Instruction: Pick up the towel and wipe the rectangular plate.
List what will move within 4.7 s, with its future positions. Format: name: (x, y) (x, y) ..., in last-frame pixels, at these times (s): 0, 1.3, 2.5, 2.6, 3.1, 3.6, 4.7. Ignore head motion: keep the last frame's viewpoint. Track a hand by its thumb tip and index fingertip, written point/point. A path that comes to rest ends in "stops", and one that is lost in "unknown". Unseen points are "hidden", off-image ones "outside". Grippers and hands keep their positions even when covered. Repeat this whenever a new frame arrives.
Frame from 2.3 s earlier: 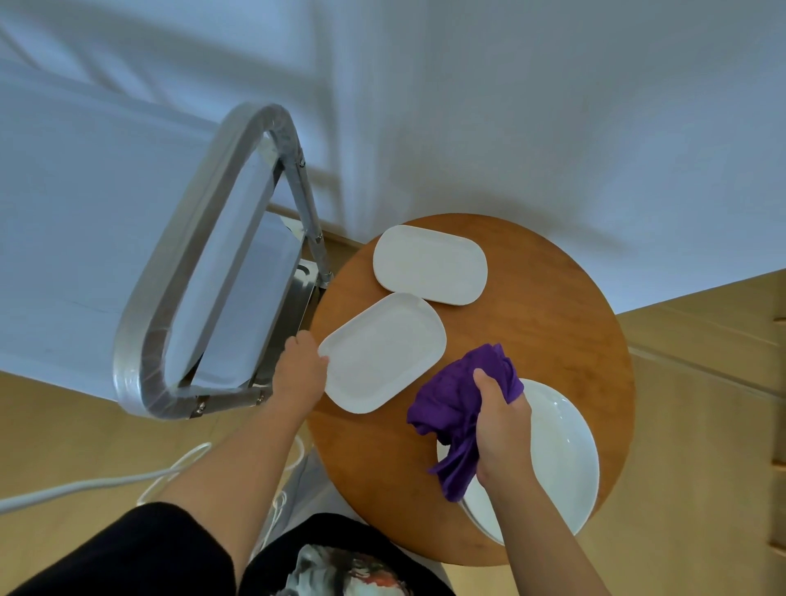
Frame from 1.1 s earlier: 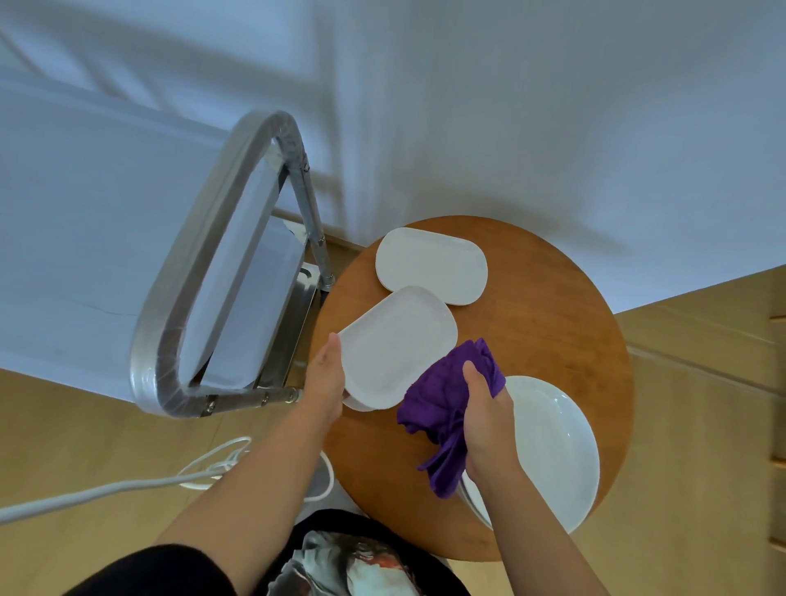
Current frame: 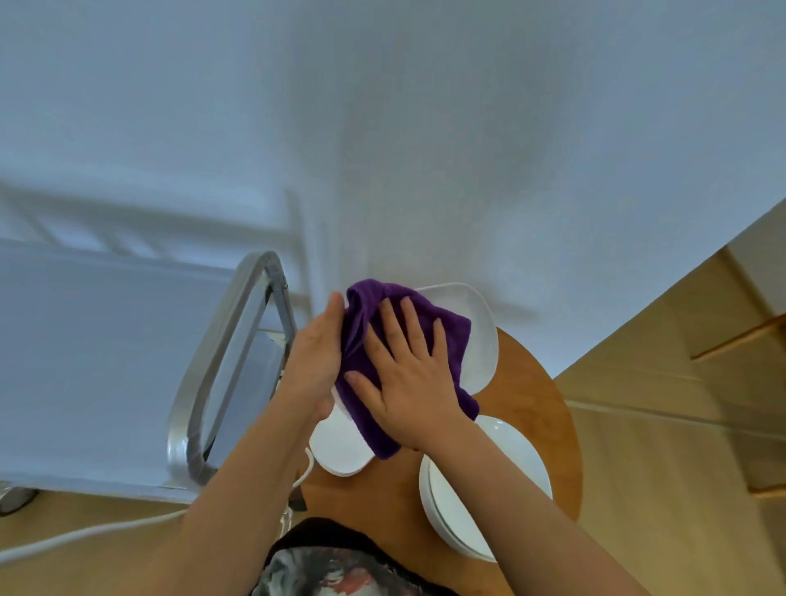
purple towel: (403, 356) (452, 313) (415, 317) (417, 330) (419, 345) (512, 364) (443, 375)
white rectangular plate: (420, 347) (405, 306) (435, 297) (433, 299) (408, 300) (430, 312) (379, 325)
left hand: (336, 289)/(373, 306) (366, 238)/(382, 257) (364, 225)/(409, 251) (364, 225)/(405, 254) (346, 238)/(386, 274) (382, 314)/(387, 278) (345, 315)/(373, 267)
right hand: (352, 358)/(364, 312) (429, 281)/(485, 225) (381, 287)/(374, 230) (375, 308)/(378, 249) (409, 383)/(414, 342) (532, 307)/(508, 316) (429, 351)/(438, 310)

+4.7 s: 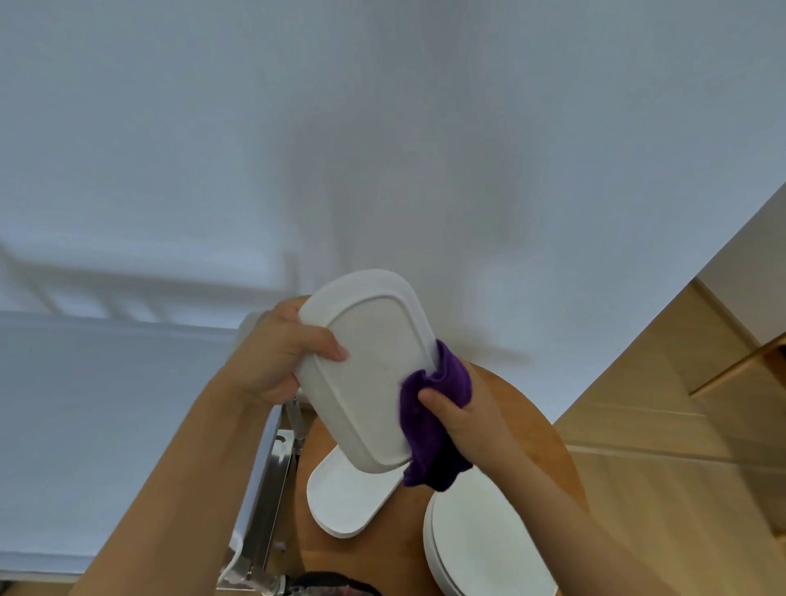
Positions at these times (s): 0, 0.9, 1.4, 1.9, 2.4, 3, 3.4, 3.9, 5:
purple towel: (434, 415) (483, 387) (405, 400) (447, 449) (424, 441) (438, 455) (425, 445) (418, 446) (427, 472)
white rectangular plate: (371, 369) (417, 410) (401, 359) (415, 401) (405, 395) (378, 406) (388, 408) stops
left hand: (341, 363)/(365, 319) (391, 354)/(424, 354) (366, 339)/(385, 344) (431, 428)/(440, 410) (353, 404)/(351, 397) (339, 398)/(335, 394) (348, 401)/(344, 407) (328, 470)/(306, 478) (309, 462)/(308, 470)
right hand: (418, 393)/(425, 355) (467, 354)/(485, 316) (378, 424)/(374, 387) (445, 380)/(443, 390) (427, 392)/(437, 389) (450, 421)/(453, 428) (439, 412)/(437, 419) (427, 412)/(428, 416) (435, 430)/(437, 436)

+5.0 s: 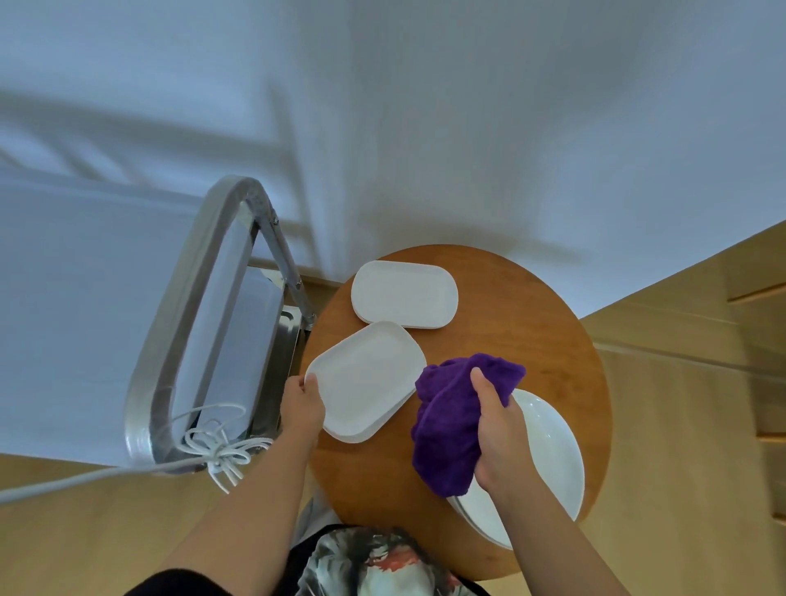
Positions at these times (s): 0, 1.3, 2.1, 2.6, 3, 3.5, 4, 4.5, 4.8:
purple towel: (454, 415) (502, 211) (556, 265) (562, 284) (576, 354) (514, 247) (451, 342) (601, 460) (651, 359)
white rectangular plate: (366, 379) (500, 276) (482, 233) (463, 288) (422, 279) (467, 282) (401, 279) (479, 266) (461, 294)
left hand: (313, 370)/(312, 376) (339, 192)/(399, 215) (341, 227)/(390, 228) (409, 187)/(434, 218) (359, 207)/(399, 222) (406, 179)/(463, 208) (331, 188)/(406, 230) (381, 266)/(393, 234) (406, 303)/(398, 232)
right hand: (470, 367)/(471, 372) (438, 211)/(498, 109) (558, 229)/(568, 242) (553, 249)/(596, 205) (580, 310)/(590, 301) (451, 273)/(454, 194) (438, 406)/(437, 364) (679, 374)/(621, 294) (711, 297)/(673, 304)

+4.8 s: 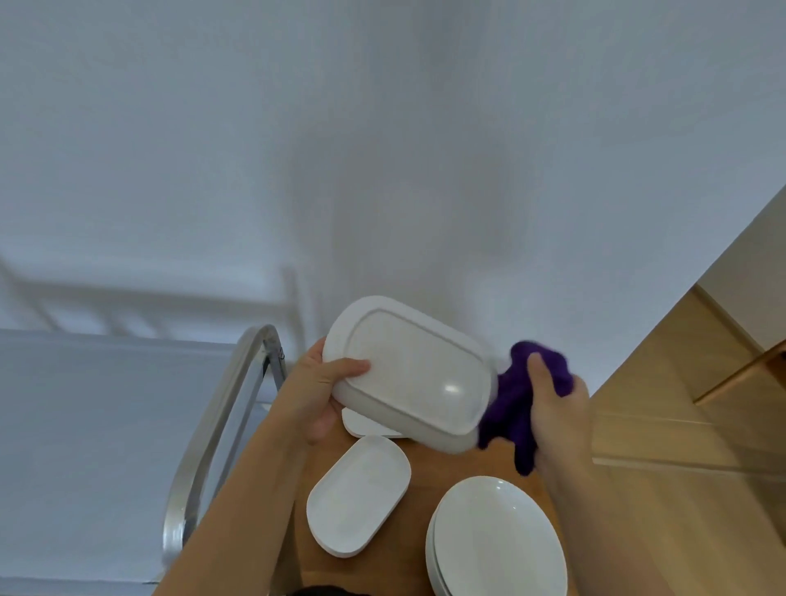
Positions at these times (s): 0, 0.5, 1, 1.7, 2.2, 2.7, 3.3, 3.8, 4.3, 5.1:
purple towel: (523, 396) (424, 387) (454, 384) (541, 383) (495, 361) (459, 411) (503, 437) (492, 349) (401, 437) (432, 444)
white rectangular plate: (410, 374) (396, 483) (410, 445) (453, 409) (430, 392) (460, 336) (471, 365) (434, 400) (411, 411) (379, 407)
left hand: (371, 368)/(366, 334) (398, 415)/(419, 379) (376, 385)/(400, 352) (387, 306)/(429, 347) (384, 340)/(417, 350) (461, 351)/(464, 311) (417, 382)/(385, 350) (370, 361)/(389, 367) (356, 376)/(368, 384) (338, 388)/(343, 400)
right hand: (532, 351)/(528, 363) (395, 358)/(391, 318) (438, 354)/(429, 357) (521, 351)/(515, 338) (487, 345)/(494, 318) (476, 361)/(437, 352) (485, 383)/(496, 371) (473, 360)/(497, 336) (394, 441)/(389, 427) (426, 437)/(429, 425)

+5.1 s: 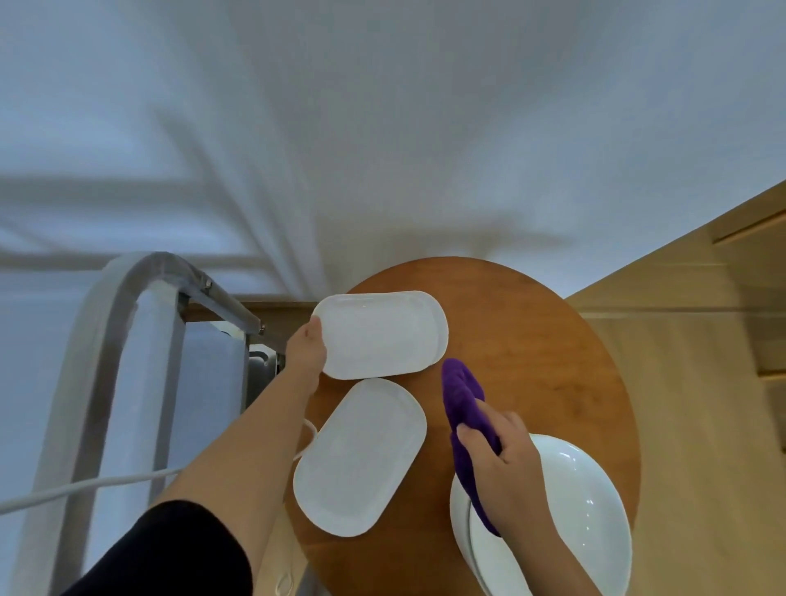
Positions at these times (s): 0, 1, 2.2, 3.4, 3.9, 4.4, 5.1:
purple towel: (469, 430) (456, 463) (556, 416) (606, 535) outside (767, 464) (510, 589)
white rectangular plate: (375, 334) (381, 352) stops
white rectangular plate: (360, 457) (362, 450) (428, 437) (562, 547) outside outside (573, 539)
left hand: (312, 314)/(322, 329) (302, 472)/(295, 480) (323, 437)/(344, 416) (301, 401)/(395, 404) (346, 453)/(473, 459) (330, 563)/(429, 586) (433, 445)/(442, 440)
right hand: (459, 419)/(463, 397) (445, 440)/(445, 420) (574, 388)/(562, 361) outside/(518, 513) outside/(567, 578) (654, 527)/(696, 335) outside/(483, 584)

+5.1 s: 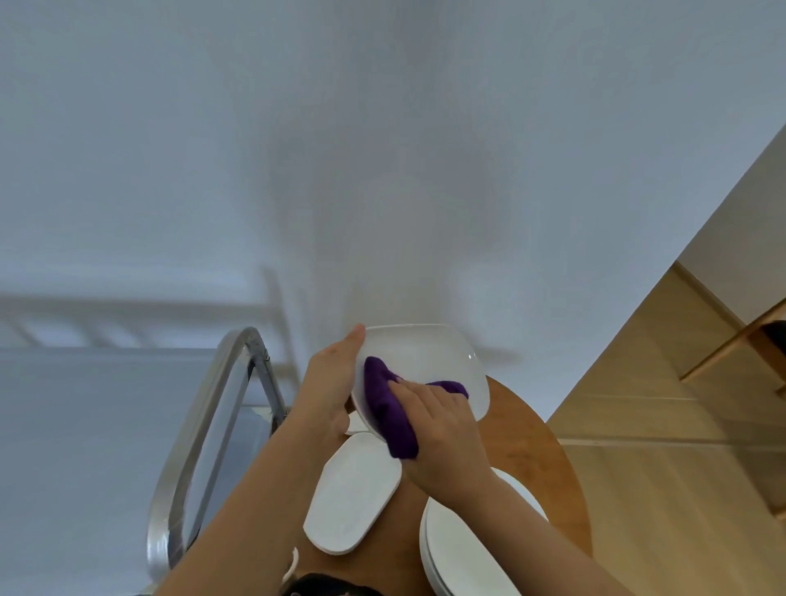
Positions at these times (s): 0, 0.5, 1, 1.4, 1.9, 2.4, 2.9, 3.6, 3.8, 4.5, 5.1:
purple towel: (399, 406) (476, 396) (394, 363) (427, 374) (483, 376) (489, 343) (428, 376) (414, 373) (438, 412) (426, 442) (412, 453)
white rectangular plate: (420, 380) (415, 359) (406, 421) (397, 415) (410, 364) (431, 393) (410, 332) (384, 342) (372, 353) (395, 389) (369, 403)
left hand: (365, 322)/(375, 345) (369, 380)/(379, 365) (396, 407)/(408, 377) (376, 412)/(394, 375) (389, 376)/(386, 337) (394, 345)/(418, 359) (402, 337)/(436, 339) (351, 333)/(393, 342) (333, 335)/(364, 336) (360, 396)/(333, 381) (327, 410)/(324, 412)
right hand: (384, 455)/(386, 391) (455, 350)/(449, 331) (387, 349)/(379, 294) (403, 366)/(400, 325) (474, 332)/(483, 323) (471, 313)/(473, 291) (417, 362)/(424, 328) (399, 401)/(391, 363) (437, 401)/(427, 374) (427, 399)/(432, 396) (415, 414)/(415, 422)

